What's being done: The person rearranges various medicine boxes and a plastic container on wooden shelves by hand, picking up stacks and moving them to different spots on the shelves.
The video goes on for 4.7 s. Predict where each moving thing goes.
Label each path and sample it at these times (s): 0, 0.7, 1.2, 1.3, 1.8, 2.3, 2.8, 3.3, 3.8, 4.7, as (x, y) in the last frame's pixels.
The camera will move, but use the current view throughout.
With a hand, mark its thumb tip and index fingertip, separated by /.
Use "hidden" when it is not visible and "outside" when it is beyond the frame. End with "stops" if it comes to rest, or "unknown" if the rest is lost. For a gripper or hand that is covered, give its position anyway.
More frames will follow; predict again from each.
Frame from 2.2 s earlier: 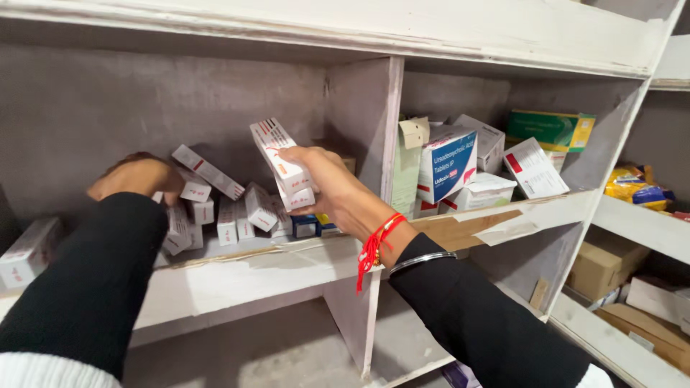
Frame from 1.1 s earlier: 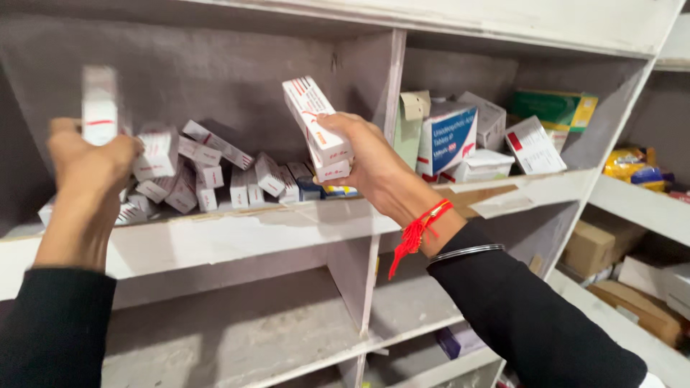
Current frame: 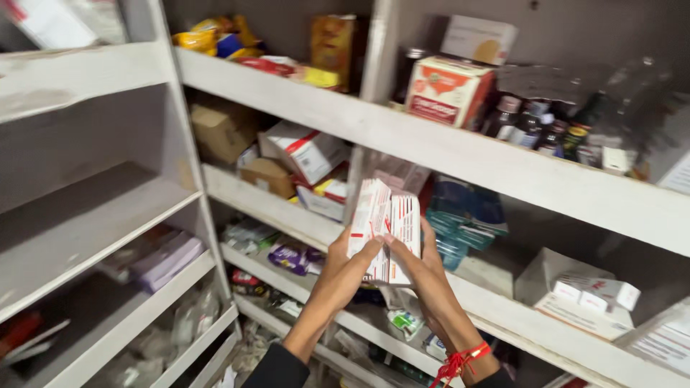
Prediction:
stack of white and red medicine boxes: (402, 237) (440, 199) (448, 203) (454, 204) (477, 205) (465, 202) (426, 207) (421, 200) (428, 202) (416, 215)
long white and red medicine box: (370, 223) (411, 197) (425, 187) (430, 191) (414, 179) (413, 175) hidden hidden hidden hidden
left hand: (377, 236)/(378, 224) (403, 195)/(403, 198) (430, 191)/(420, 199) (430, 191)/(424, 203) (422, 190)/(409, 180) (415, 184)/(411, 170) (426, 183)/(420, 200) (378, 203)/(378, 201) (395, 192)/(389, 186) (390, 202)/(388, 201)
right hand: (392, 238)/(410, 213) (431, 192)/(432, 188) (460, 197)/(452, 196) (467, 198)/(460, 197) (490, 197)/(484, 194) (478, 190)/(473, 187) (431, 194)/(425, 193) (422, 190)/(418, 192) (429, 195)/(421, 197) (422, 201)/(431, 208)

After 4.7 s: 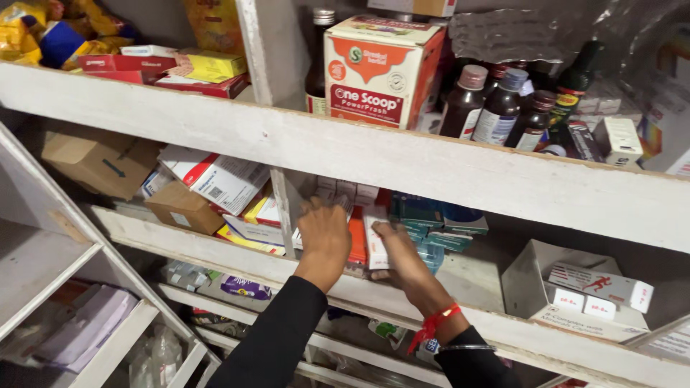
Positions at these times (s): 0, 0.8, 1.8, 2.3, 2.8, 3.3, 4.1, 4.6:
stack of white and red medicine boxes: (376, 237) (365, 223) (351, 224) (338, 236) stops
left hand: (339, 229)/(336, 228) (341, 224)/(335, 219) (319, 244)/(324, 238) (299, 250)/(305, 217) outside unknown
right hand: (378, 228)/(392, 226) (349, 251)/(369, 226) (335, 260)/(364, 223) (328, 259)/(373, 213) outside/(65, 322) unknown

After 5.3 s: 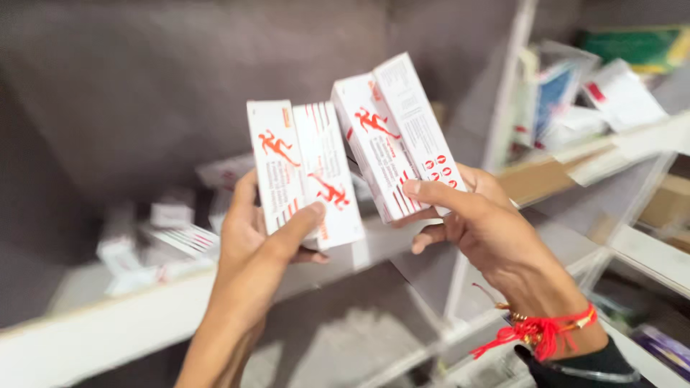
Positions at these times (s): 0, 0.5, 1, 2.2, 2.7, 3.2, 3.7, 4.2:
pair of white boxes with red runner logo: (304, 175) outside outside outside outside outside outside outside
pair of white and red medicine boxes: (397, 140) outside outside outside outside outside outside outside
left hand: (318, 208)/(288, 159) outside/(660, 349) outside outside outside outside outside outside
right hand: (418, 180)/(402, 170) outside outside outside outside outside outside outside

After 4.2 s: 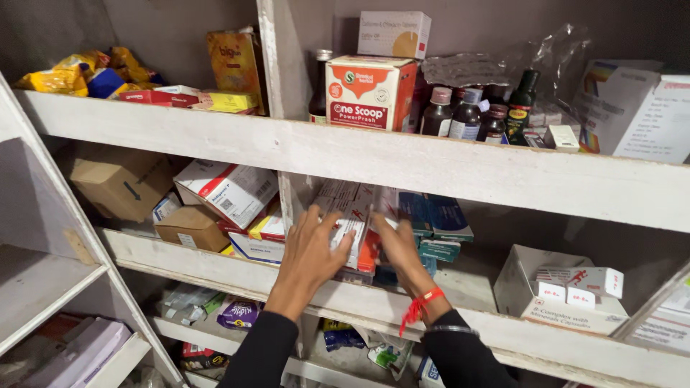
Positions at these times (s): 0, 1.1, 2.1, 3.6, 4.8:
pair of white boxes with red runner logo: (335, 210) (332, 191) (318, 194) hidden hidden
pair of white and red medicine boxes: (377, 207) (364, 190) hidden hidden hidden
left hand: (350, 236)/(337, 217) (338, 216)/(335, 195) (333, 222)/(328, 208) unknown
right hand: (375, 215)/(379, 228) (353, 211)/(352, 204) (329, 185)/(340, 179) unknown

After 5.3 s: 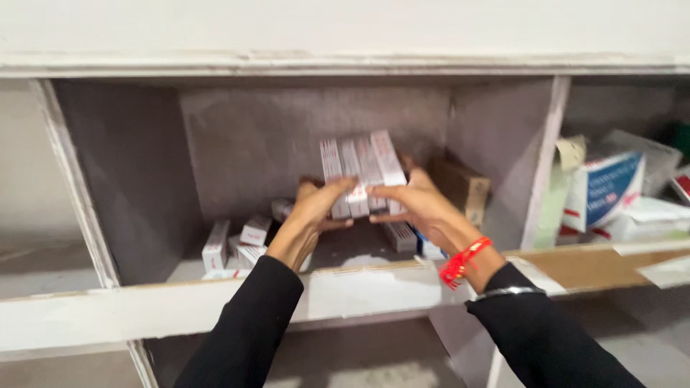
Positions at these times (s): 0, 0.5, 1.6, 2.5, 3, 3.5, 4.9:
bunch of white boxes with red print: (350, 175) outside hidden hidden hidden hidden hidden
white medicine box with red runner logo: (388, 167) outside hidden hidden hidden hidden hidden
white medicine box with red round icons: (368, 170) outside hidden hidden hidden hidden hidden
left hand: (354, 176)/(329, 178) outside/(547, 382) unknown
right hand: (371, 194)/(396, 155) outside unknown

